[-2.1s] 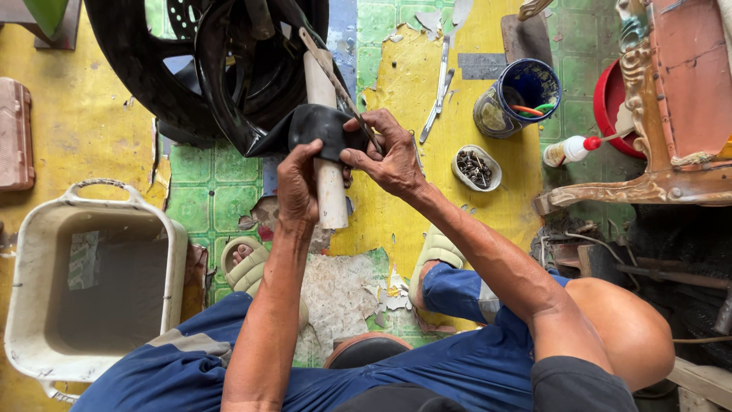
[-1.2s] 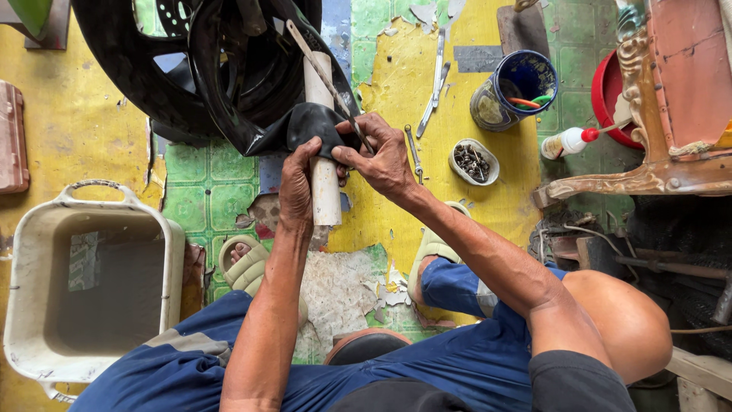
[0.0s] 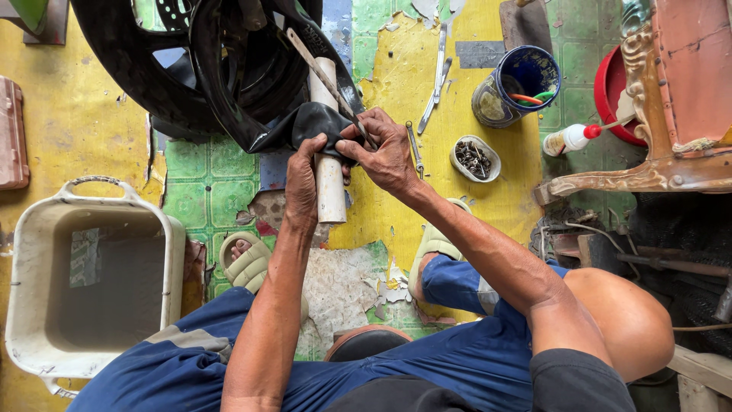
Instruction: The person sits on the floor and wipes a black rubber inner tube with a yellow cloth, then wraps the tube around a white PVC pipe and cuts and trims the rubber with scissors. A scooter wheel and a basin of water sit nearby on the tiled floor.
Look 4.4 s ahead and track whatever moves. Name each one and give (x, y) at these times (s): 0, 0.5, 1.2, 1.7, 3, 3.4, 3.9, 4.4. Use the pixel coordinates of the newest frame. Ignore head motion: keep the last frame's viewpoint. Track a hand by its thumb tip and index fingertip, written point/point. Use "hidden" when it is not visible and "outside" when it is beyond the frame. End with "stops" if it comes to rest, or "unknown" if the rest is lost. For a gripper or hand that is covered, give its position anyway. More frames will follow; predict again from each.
white PVC pipe: (328, 160) (321, 158) (335, 155) (352, 153) (344, 154) (340, 156) (344, 168) (337, 156)
black rubber inner tube: (281, 130) (282, 130) (307, 125) (327, 124) (287, 122) (297, 129) (300, 127) (293, 125)
thin metal hacksaw blade: (331, 88) (336, 79) (582, 73) (533, 287) hidden (331, 64) (359, 72) (332, 52)
left hand: (319, 136)/(338, 148) (309, 133)/(330, 140) (329, 131)/(347, 136) (344, 142)/(358, 141) (320, 118)/(357, 136) (318, 128)/(352, 139) (327, 137)/(362, 146) (321, 132)/(359, 132)
right hand: (342, 146)/(346, 138) (348, 148)/(351, 134) (574, 111)/(578, 119) (531, 299)/(534, 300) (388, 135)/(381, 133) (362, 126)/(357, 124) (353, 131)/(342, 118) (357, 115)/(350, 99)

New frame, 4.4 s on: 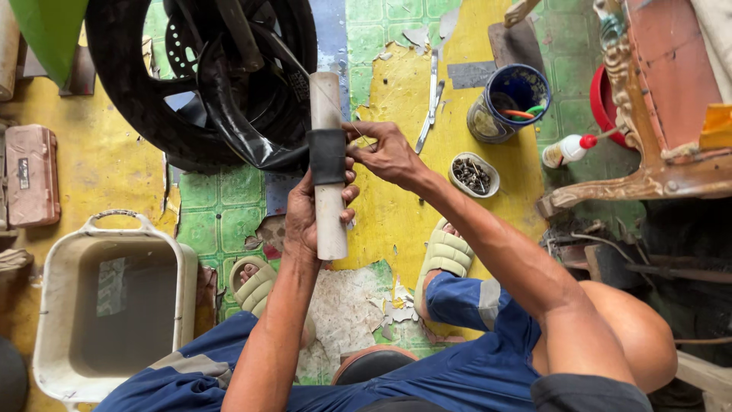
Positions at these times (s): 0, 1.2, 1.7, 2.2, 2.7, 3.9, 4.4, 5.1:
black rubber inner tube: (286, 157) (279, 165) (281, 163) (280, 164) (276, 164) (279, 166) (270, 163) (270, 162)
thin metal hacksaw blade: (318, 89) (330, 146) (336, 147) (330, 160) (320, 169) (325, 166) (330, 154) (329, 162)
left hand: (311, 162)/(348, 159) (309, 164)/(340, 169) (313, 166)/(342, 171) (312, 167)/(342, 172) (308, 166)/(340, 173) (305, 163)/(336, 171) (299, 156)/(322, 162) (297, 158)/(323, 164)
right hand: (345, 144)/(338, 130) (350, 142)/(339, 142) (354, 141)/(342, 141) (355, 143)/(342, 144) (357, 144)/(344, 143) (355, 149)/(343, 149) (351, 154)/(340, 151) (352, 146)/(343, 145)

